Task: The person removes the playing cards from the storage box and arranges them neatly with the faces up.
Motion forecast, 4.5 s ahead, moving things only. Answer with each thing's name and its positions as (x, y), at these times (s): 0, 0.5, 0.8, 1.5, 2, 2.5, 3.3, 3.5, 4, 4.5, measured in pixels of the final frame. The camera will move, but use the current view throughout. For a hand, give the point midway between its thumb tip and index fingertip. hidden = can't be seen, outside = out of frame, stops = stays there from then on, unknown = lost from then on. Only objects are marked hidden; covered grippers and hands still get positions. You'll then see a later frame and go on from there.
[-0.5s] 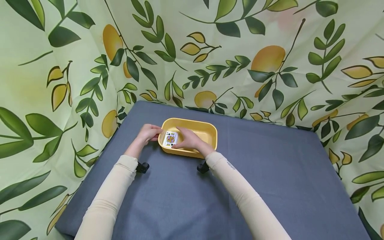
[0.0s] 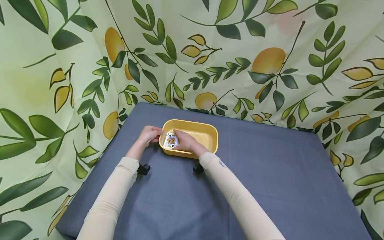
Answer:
king of spades card: (171, 141) (171, 141) (172, 140) (185, 134) (213, 130) (230, 138) (224, 146) stops
right hand: (173, 140) (173, 140) (173, 139) (187, 134) (216, 130) (233, 138) (226, 147) (226, 147) (227, 147) (230, 145)

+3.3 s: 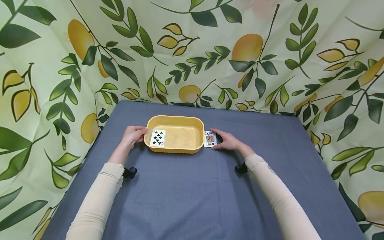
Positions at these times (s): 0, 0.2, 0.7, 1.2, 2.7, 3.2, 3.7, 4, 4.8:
right hand: (213, 139) (213, 139) (213, 139) (216, 137) (190, 120) (171, 124) (161, 132) (158, 135) (158, 137)

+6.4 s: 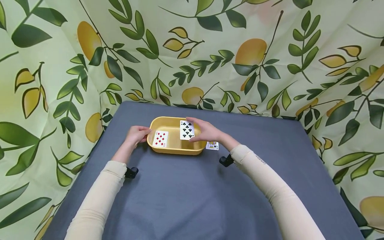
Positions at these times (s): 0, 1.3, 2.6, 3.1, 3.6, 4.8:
nine of spades card: (187, 130) (228, 142) hidden (226, 143) stops
right hand: (189, 129) (230, 142) unknown

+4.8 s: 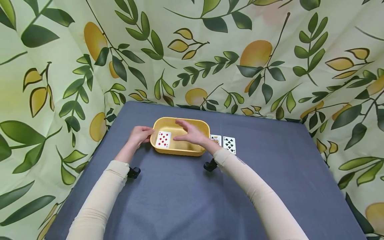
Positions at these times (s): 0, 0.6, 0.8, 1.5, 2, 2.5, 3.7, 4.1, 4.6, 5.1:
nine of diamonds card: (163, 139) (163, 139) (163, 139) (163, 139) (169, 135) (182, 132) (243, 144) (246, 146) stops
right hand: (175, 129) (165, 137) (165, 138) (164, 138) (170, 134) (185, 132) (246, 143) (249, 146) stops

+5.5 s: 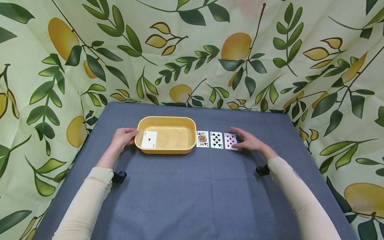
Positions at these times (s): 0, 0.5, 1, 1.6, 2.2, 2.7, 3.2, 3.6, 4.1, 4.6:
ace of diamonds card: (149, 139) (149, 139) (149, 139) (149, 139) (149, 139) (149, 139) (148, 139) (149, 139) (153, 136) (170, 130)
right hand: (234, 137) (229, 130) (207, 123) (174, 122) (151, 130) (150, 137) (149, 138) (149, 138) (154, 135) (172, 130)

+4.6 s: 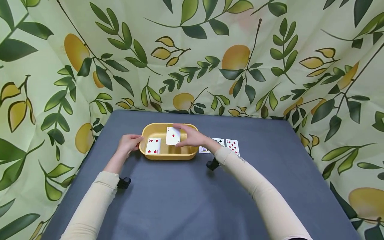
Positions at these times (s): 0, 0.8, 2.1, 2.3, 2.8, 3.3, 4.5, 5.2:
ace of diamonds card: (173, 136) (218, 140) (247, 149) stops
right hand: (175, 136) (220, 141) (250, 149) (250, 149) (250, 149) (244, 139) (171, 132) (155, 142)

